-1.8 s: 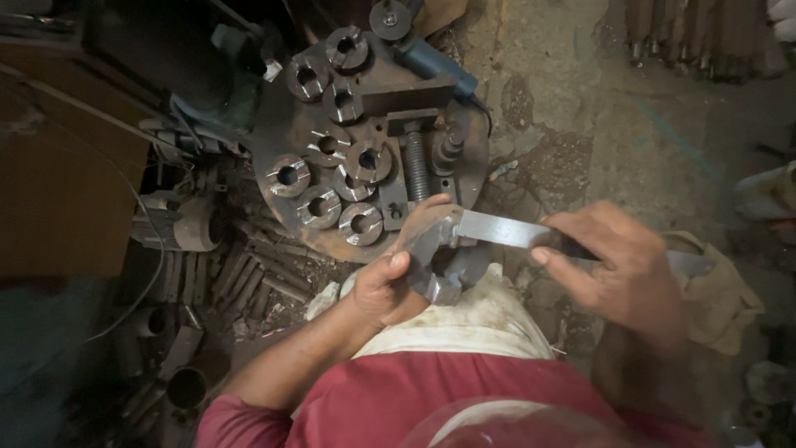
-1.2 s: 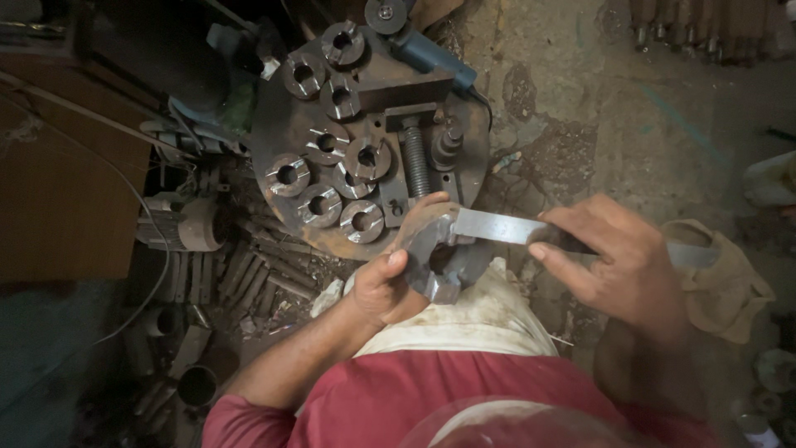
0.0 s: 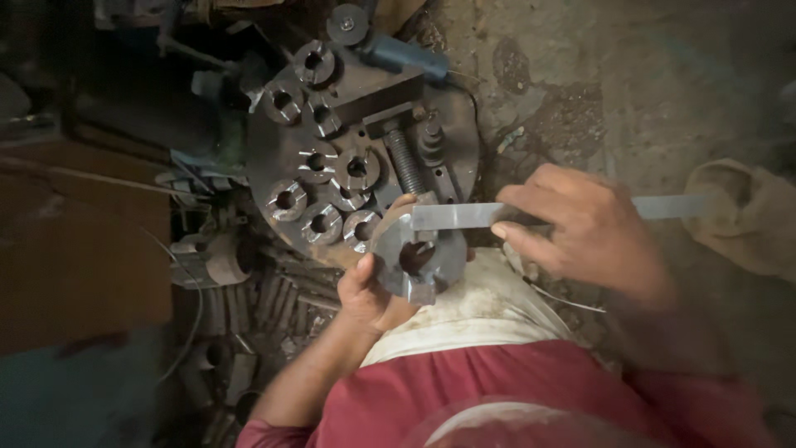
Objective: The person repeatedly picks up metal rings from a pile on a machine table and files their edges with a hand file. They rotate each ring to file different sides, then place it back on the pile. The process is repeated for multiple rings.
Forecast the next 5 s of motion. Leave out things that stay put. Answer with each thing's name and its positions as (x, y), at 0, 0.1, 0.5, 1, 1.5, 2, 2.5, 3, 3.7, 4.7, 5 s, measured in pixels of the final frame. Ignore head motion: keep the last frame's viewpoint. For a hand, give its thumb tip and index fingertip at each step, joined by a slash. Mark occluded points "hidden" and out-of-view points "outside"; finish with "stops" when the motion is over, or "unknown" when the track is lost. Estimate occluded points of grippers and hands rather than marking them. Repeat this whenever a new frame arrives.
flat steel file (ruler-like blade): (560, 210) (557, 210) (546, 201) (584, 176) (570, 209) (548, 260) (554, 258) (554, 258) (550, 241) (613, 245) (624, 244)
metal ring with two lugs: (418, 255) (417, 254) (416, 253) (418, 252) (418, 244) (419, 237) (422, 237) (421, 240) (421, 239) (430, 235) (438, 243)
left hand: (364, 262)/(413, 196) (361, 262)/(412, 196) (364, 258)/(411, 195) (366, 258)/(413, 196) (366, 246)/(413, 191) (367, 243)/(410, 189) (369, 242)/(411, 189) (368, 244)/(410, 190) (367, 243)/(413, 191) (436, 257)/(415, 189) (446, 271)/(419, 199)
right hand: (502, 229)/(505, 198) (499, 229)/(502, 197) (519, 203)/(519, 183) (558, 176)/(573, 157) (542, 211)/(555, 186) (513, 277)/(513, 249) (505, 278)/(506, 247) (506, 275)/(501, 254) (518, 252)/(522, 225) (556, 269)/(554, 235) (548, 273)/(542, 244)

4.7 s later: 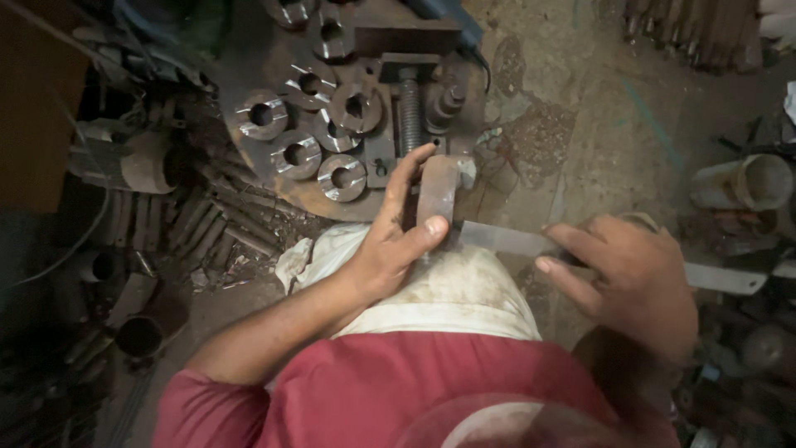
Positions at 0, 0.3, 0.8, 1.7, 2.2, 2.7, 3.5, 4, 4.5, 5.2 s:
flat steel file (ruler-like blade): (606, 259) (616, 261) (591, 256) (609, 248) (512, 231) (507, 258) (489, 218) (559, 203) (540, 220) (617, 223)
metal ring with two lugs: (439, 199) (445, 210) (432, 201) (240, 50) (265, 40) stops
metal ring with two lugs: (310, 85) (310, 85) (310, 85) (310, 85) (310, 85) (307, 81) (353, 97) (505, 180) (469, 245) (463, 260)
left hand: (442, 224)/(431, 146) (448, 241)/(431, 158) (427, 220)/(417, 152) (244, 11)/(230, 16) (304, 86)/(279, 21) (293, 106)/(316, 48) (357, 134)/(318, 30) (427, 191)/(459, 78) (422, 198)/(487, 182) (428, 231)/(482, 193)
right hand: (543, 268)/(552, 235) (535, 270)/(538, 241) (534, 262)/(537, 232) (567, 232)/(585, 217) (480, 218)/(495, 206) (472, 233)/(484, 223) (465, 220)/(477, 209) (531, 218)/(521, 175) (499, 233)/(485, 177) (555, 222)/(578, 206)

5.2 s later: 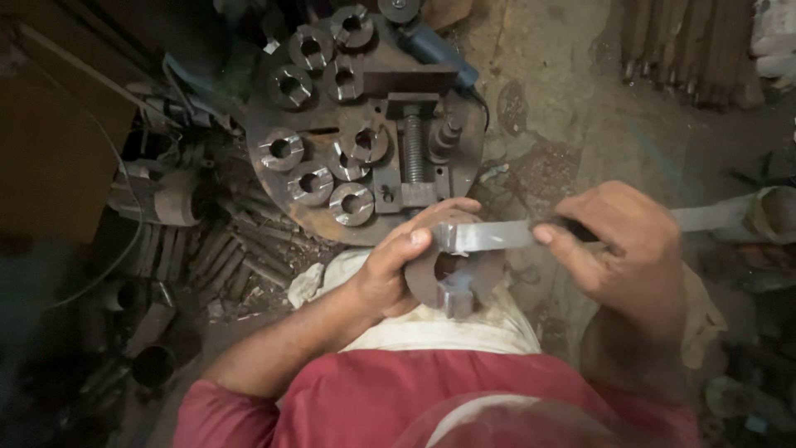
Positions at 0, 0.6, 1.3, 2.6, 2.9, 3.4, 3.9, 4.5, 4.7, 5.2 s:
flat steel file (ruler-like blade): (597, 228) (594, 228) (586, 213) (593, 227) (591, 227) (585, 232) (573, 269) (568, 267) (567, 266) (557, 242)
metal ring with two lugs: (453, 261) (447, 267) (436, 241) (443, 261) (443, 261) (441, 260) (441, 250) (440, 249) (437, 249) (409, 208)
left hand: (421, 235)/(474, 207) (416, 232)/(468, 211) (408, 199)/(457, 206) (411, 219)/(465, 213) (412, 218)/(466, 213) (410, 217)/(463, 212) (407, 210)/(460, 205) (404, 209)/(458, 203) (401, 210)/(455, 203) (356, 220)/(387, 161)
right hand: (541, 230)/(560, 214) (526, 230)/(549, 215) (508, 206)/(527, 195) (516, 223)/(541, 209) (515, 225)/(541, 212) (518, 226)/(537, 222) (511, 279)/(532, 268) (502, 275)/(526, 261) (500, 275)/(524, 263) (516, 227)/(530, 222)

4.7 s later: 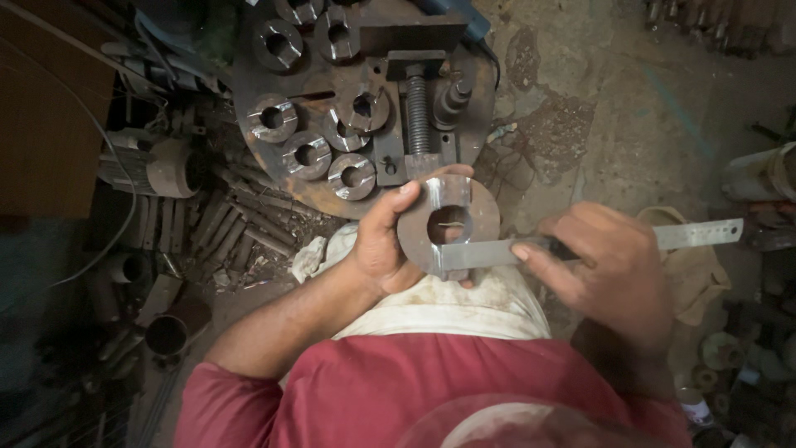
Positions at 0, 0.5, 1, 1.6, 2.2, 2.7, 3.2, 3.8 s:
flat steel file (ruler-like blade): (592, 244) (582, 218) (513, 202) (517, 205) (582, 227) (587, 224) (592, 221) (647, 235)
metal ring with two lugs: (448, 225) (418, 183) (406, 202) (402, 206) (393, 211) (397, 210) (396, 212) (254, 153)
left hand: (408, 184)/(467, 173) (358, 199)/(391, 128) (342, 195)/(365, 150) (339, 204)/(365, 154) (328, 213)/(357, 166) (334, 211)/(363, 165) (334, 210)/(366, 163) (224, 133)/(220, 122)
right hand: (516, 254)/(542, 240) (536, 201)/(552, 195) (466, 192)/(479, 180) (442, 202)/(461, 190) (513, 224)/(536, 214) (500, 219)/(527, 210) (505, 216)/(531, 208) (615, 217)/(637, 227)

